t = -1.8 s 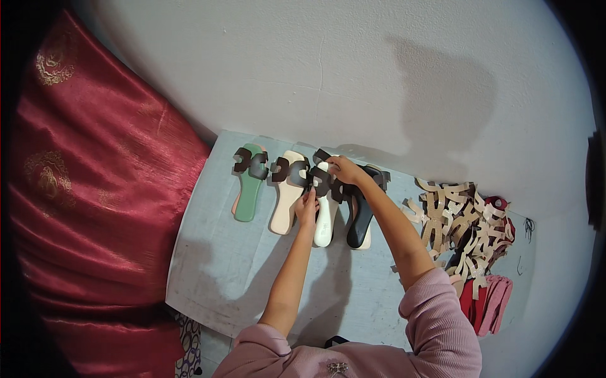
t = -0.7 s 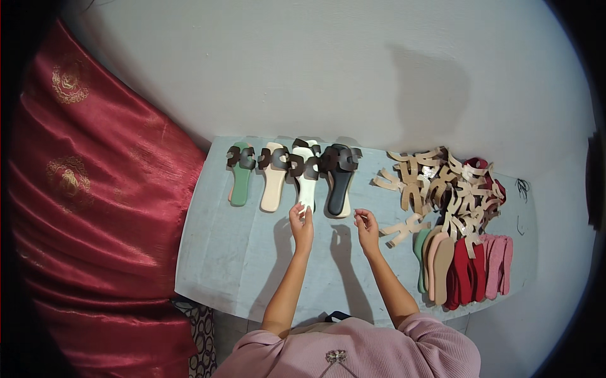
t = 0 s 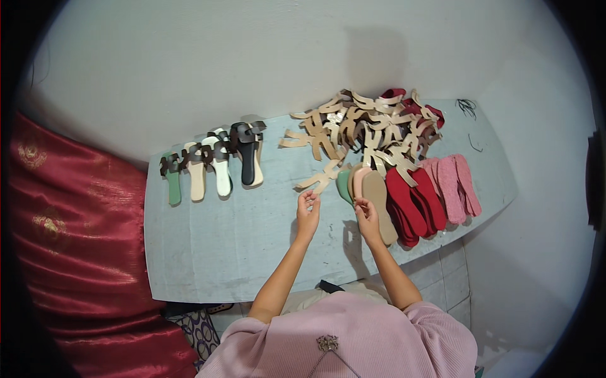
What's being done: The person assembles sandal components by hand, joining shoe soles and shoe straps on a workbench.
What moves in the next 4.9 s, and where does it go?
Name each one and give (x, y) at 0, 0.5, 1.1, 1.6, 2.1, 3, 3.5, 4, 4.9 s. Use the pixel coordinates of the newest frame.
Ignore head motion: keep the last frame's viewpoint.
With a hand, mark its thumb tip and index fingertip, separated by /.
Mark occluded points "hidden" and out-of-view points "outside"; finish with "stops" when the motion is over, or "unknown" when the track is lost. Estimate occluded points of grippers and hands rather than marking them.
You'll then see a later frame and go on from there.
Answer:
tan shoe sole: (378, 205) (377, 203) (375, 204) (375, 204) (371, 201) (341, 186) (346, 186) (346, 189) (334, 186)
left hand: (319, 198)/(312, 191) (366, 217)/(359, 211) (366, 221)/(359, 214) (367, 220)/(359, 216) (362, 213)/(356, 208) (337, 190)/(334, 185) (341, 189)/(339, 183) (341, 191)/(340, 186) (328, 188)/(327, 182)
right hand: (357, 207)/(357, 200) (384, 227)/(388, 216) (375, 239)/(389, 219) (376, 239)/(389, 219) (369, 240)/(384, 220) (363, 164)/(364, 160) (357, 148)/(358, 149) (362, 142)/(363, 140) (375, 81)/(373, 79)

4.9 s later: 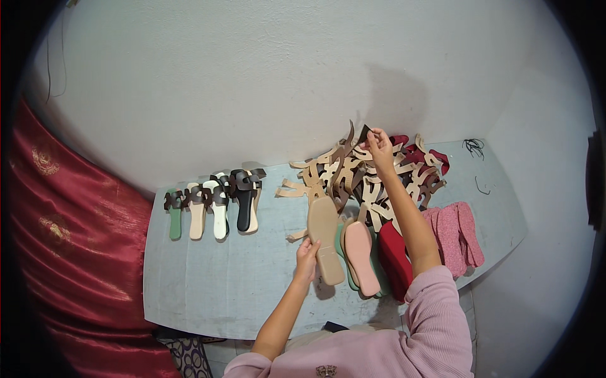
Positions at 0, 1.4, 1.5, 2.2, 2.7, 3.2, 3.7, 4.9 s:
tan shoe sole: (325, 240) (320, 295) (321, 300) (325, 292) (327, 295) (324, 296) (285, 267) (299, 291)
dark brown H-shaped strap: (364, 135) (350, 271) (344, 277) (334, 271) (335, 272) (326, 274) (274, 268) (302, 287)
left hand: (319, 242)/(319, 235) (322, 285)/(327, 280) (325, 287)/(331, 282) (317, 286)/(325, 280) (320, 287)/(328, 281) (316, 282)/(322, 285) (287, 282)/(282, 277) (311, 304)/(306, 291)
right hand: (370, 132)/(369, 130) (348, 257)/(356, 255) (332, 261)/(331, 251) (366, 286)/(371, 272) (360, 293)/(368, 268) (357, 291)/(360, 269) (357, 288)/(358, 270) (331, 300)/(329, 296)

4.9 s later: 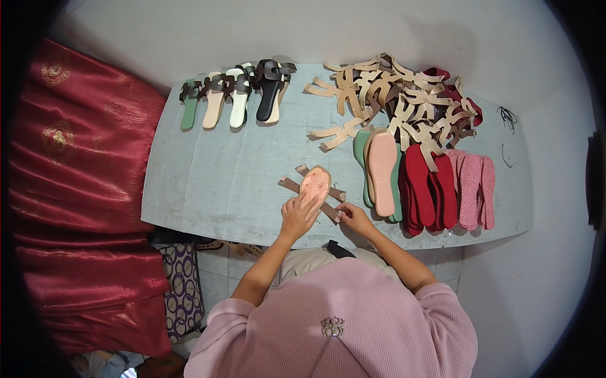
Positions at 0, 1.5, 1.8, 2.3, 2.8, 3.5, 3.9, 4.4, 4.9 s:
right hand: (339, 215)/(338, 210) (346, 195)/(342, 193) (335, 192)/(333, 188) (329, 190)/(331, 182) (329, 190)/(332, 179) (327, 190)/(334, 181) (331, 193)/(328, 188) (351, 215)/(327, 189) (348, 221)/(328, 192)

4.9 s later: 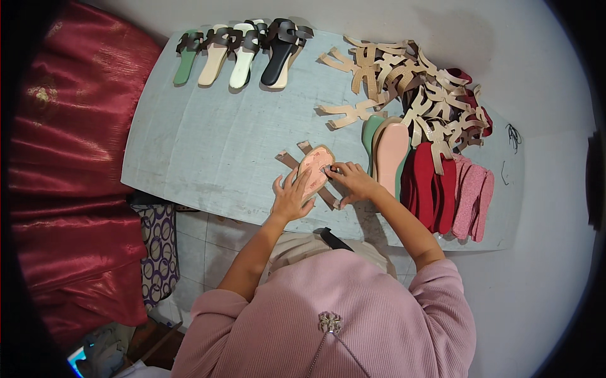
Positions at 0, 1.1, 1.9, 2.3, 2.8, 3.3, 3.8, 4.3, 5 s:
left hand: (311, 202)/(308, 173) (314, 203)/(316, 183) (312, 192)/(313, 183) (312, 193)/(314, 184) (282, 162)/(276, 151) (297, 175)/(304, 169) (296, 180)/(305, 170) (296, 182)/(306, 172) (301, 194)/(305, 173)
right hand: (344, 207)/(328, 173) (322, 184)/(327, 173) stops

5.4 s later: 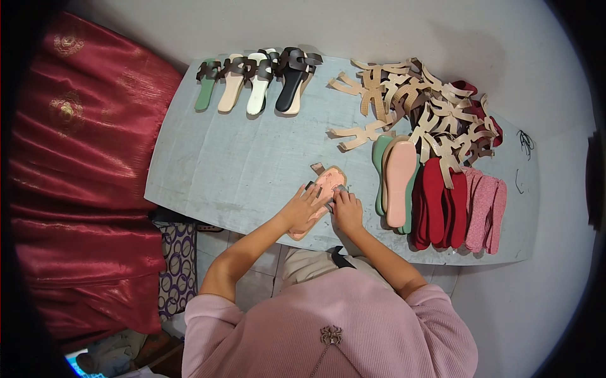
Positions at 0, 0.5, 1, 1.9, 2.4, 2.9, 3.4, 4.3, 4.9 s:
tan shoe sole: (318, 201) (320, 196) (316, 198) (319, 200) (319, 200) (318, 201) (318, 198) (311, 199) (304, 193)
left hand: (317, 218)/(323, 196) (332, 205)/(329, 198) (331, 204)/(321, 189) (332, 204)/(321, 188) (333, 205)/(323, 188) (331, 206)/(329, 191) (335, 217)/(332, 200) (320, 207)/(319, 195) (306, 193)/(310, 179)
right hand: (332, 205)/(336, 193) (341, 190)/(340, 188) (341, 187)/(317, 162) (343, 188)/(328, 177) (344, 186)/(332, 181) (345, 197)/(331, 183) (346, 192)/(333, 179) (346, 192)/(333, 190) (338, 181)/(323, 176)

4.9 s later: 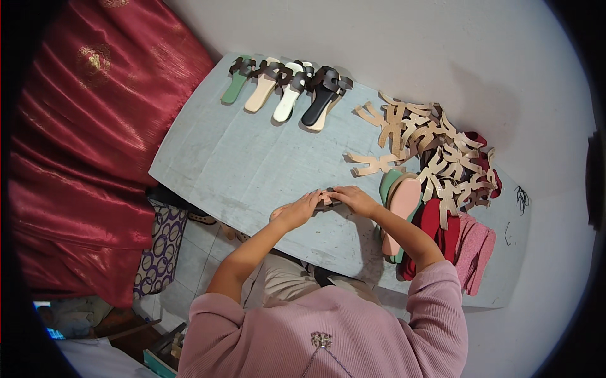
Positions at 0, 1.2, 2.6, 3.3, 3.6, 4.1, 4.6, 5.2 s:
tan shoe sole: (311, 207) (277, 186) (225, 87) (238, 83) (239, 85) (232, 80) stops
dark brown H-shaped strap: (325, 201) (290, 183) (235, 73) (247, 70) (248, 73) (240, 68) stops
left hand: (313, 208)/(319, 195) (282, 189)/(287, 185) (237, 87)/(234, 84) (243, 82)/(240, 81) (244, 84)/(241, 84) (237, 93)/(227, 86) (243, 117)/(231, 102) (312, 171)/(307, 149)
right hand: (345, 203)/(332, 195) (315, 184)/(306, 176) (249, 64)/(243, 63) (258, 64)/(251, 61) (259, 69)/(253, 64) (258, 63)/(259, 55) (275, 117)/(275, 109) (337, 179)/(341, 169)

